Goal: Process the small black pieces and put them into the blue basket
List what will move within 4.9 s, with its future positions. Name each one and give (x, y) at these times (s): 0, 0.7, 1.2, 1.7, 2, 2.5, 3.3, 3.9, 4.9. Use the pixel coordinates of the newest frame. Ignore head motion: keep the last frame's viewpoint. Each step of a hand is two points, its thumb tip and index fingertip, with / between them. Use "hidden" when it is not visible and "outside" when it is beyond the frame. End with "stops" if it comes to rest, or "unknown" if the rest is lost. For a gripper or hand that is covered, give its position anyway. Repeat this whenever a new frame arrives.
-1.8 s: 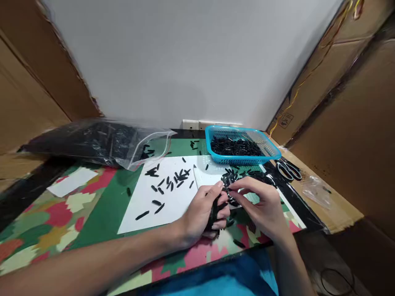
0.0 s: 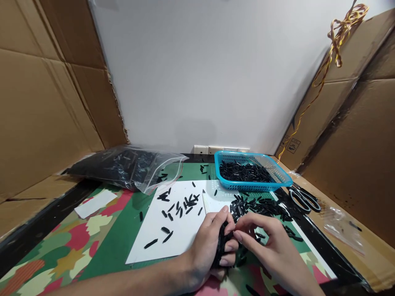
bunch of small black pieces: (221, 245) (220, 240) (221, 239) (220, 244) (221, 243) (221, 246) (227, 247) (229, 244) (229, 244)
small black piece: (232, 234) (227, 231) (233, 219) (233, 220) (233, 219) (234, 221) (240, 219) stops
left hand: (229, 201)/(228, 230) (227, 198)/(226, 227) (230, 207)/(224, 226) (232, 208)/(227, 231) (233, 206)/(227, 229) (234, 207)/(227, 228) (239, 211)/(233, 232) stops
right hand: (236, 229)/(232, 235) (224, 237)/(226, 236) (235, 222)/(235, 223) (234, 225)/(233, 222) (236, 221)/(233, 221) (236, 221)/(235, 223) (244, 224)/(244, 223) (246, 222)/(246, 220) (245, 223)/(246, 220)

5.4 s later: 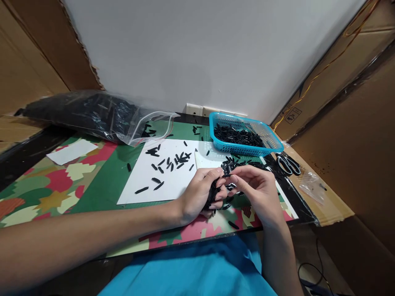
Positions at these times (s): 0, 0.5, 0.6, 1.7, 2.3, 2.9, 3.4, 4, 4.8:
bunch of small black pieces: (212, 194) (212, 192) (212, 191) (213, 200) (214, 200) (211, 191) (210, 186) (210, 189) (210, 192)
small black piece: (226, 175) (267, 134) (260, 140) (230, 175) (228, 174) hidden hidden hidden hidden
small black piece: hidden hidden hidden hidden hidden hidden hidden (217, 181) (227, 175)
left hand: (226, 167)/(218, 185) (223, 165)/(218, 184) (222, 166)/(217, 185) (232, 170)/(218, 191) (234, 171)/(217, 191) (222, 160)/(216, 183) (218, 155)/(219, 187) (218, 157)/(217, 182) (224, 166)/(215, 184)
right hand: (229, 176)/(228, 177) (271, 135)/(271, 136) (264, 141)/(263, 142) (237, 176)/(232, 175) (234, 177)/(232, 174) (240, 153)/(242, 139) (208, 200)/(205, 196) (226, 184)/(218, 185) (230, 173)/(230, 176)

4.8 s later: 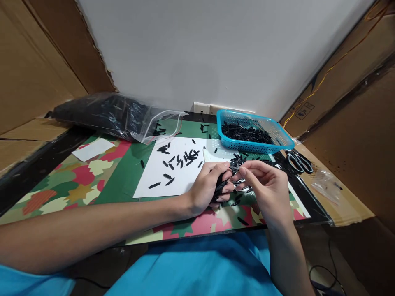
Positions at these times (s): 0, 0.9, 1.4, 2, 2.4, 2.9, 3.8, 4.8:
small black piece: (236, 170) (237, 176) (239, 180) (240, 179) (240, 175) (239, 175) (240, 179) (241, 173)
left hand: (233, 161)/(224, 179) (244, 168)/(227, 187) (249, 177)/(234, 195) (249, 177)/(232, 192) (245, 168)/(227, 185) (247, 168)/(229, 186) (250, 180)/(230, 193) (243, 168)/(228, 187)
right hand: (239, 168)/(239, 172) (239, 180)/(238, 182) (246, 184)/(242, 195) (244, 182)/(242, 195) (250, 172)/(246, 179) (248, 179)/(241, 180) (244, 185)/(238, 192) (250, 179)/(248, 182)

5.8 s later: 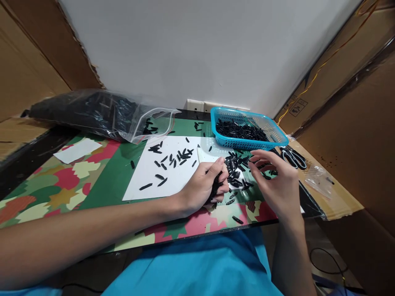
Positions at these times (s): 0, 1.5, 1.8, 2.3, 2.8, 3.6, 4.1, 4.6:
small black piece: hidden hidden hidden hidden hidden (221, 179) (228, 168) (228, 170)
left hand: (229, 156)/(221, 181) (237, 166)/(223, 183) (237, 168)/(222, 183) (235, 164)/(220, 181) (224, 158)/(216, 173) (229, 164)/(219, 179) (228, 164)/(218, 177) (228, 165)/(218, 176)
right hand: (251, 164)/(250, 157) (238, 172)/(237, 175) (238, 173)/(237, 175) (238, 179)/(240, 185) (214, 214)/(214, 224) (227, 186)/(220, 187) (233, 172)/(229, 169) (234, 173)/(229, 173)

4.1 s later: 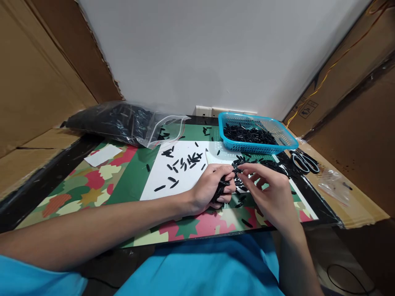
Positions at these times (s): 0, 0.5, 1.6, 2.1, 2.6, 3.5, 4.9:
left hand: (236, 166)/(227, 179) (236, 167)/(226, 178) (235, 167)/(225, 177) (229, 165)/(222, 174) (231, 166)/(224, 174) (230, 165)/(222, 172) (242, 170)/(229, 180)
right hand: (242, 174)/(237, 171) (242, 175)/(237, 175) (243, 176)/(239, 177) (264, 137)/(265, 128) (220, 216)/(220, 227) (227, 209)/(224, 217) (242, 179)/(242, 178)

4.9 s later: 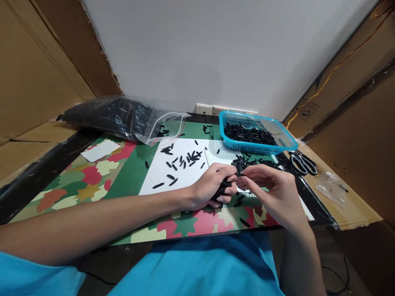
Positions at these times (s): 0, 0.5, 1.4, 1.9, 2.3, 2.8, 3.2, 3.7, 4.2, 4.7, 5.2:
bunch of small black pieces: (223, 188) (223, 190) (227, 201) (224, 204) (224, 202) (225, 201) (225, 197) (222, 191) (221, 189) stops
thin pale pointed stick: (206, 158) (206, 158) (206, 158) (202, 152) (209, 150) (243, 138) (294, 177) (295, 184) (297, 182) (301, 185) (300, 190)
small black piece: (239, 174) (239, 174) (245, 179) (249, 189) (249, 188) (250, 187) (248, 177) (245, 175) (243, 175) stops
left hand: (242, 170)/(229, 180) (243, 167)/(230, 182) (255, 186)/(235, 196) (259, 195)/(234, 199) (255, 186)/(232, 195) (253, 186)/(233, 197) (253, 179)/(232, 190) (249, 171)/(229, 184) (247, 171)/(230, 183) (246, 170)/(230, 182) (246, 168)/(229, 180)
right hand: (242, 179)/(242, 178) (241, 180)/(242, 178) (243, 170)/(239, 172) (213, 167)/(214, 168) (213, 163)/(213, 165) (232, 134)/(224, 136) (287, 176)/(282, 174) (273, 186)/(277, 186) (269, 187)/(274, 188) (267, 189)/(271, 189) (265, 193)/(268, 193)

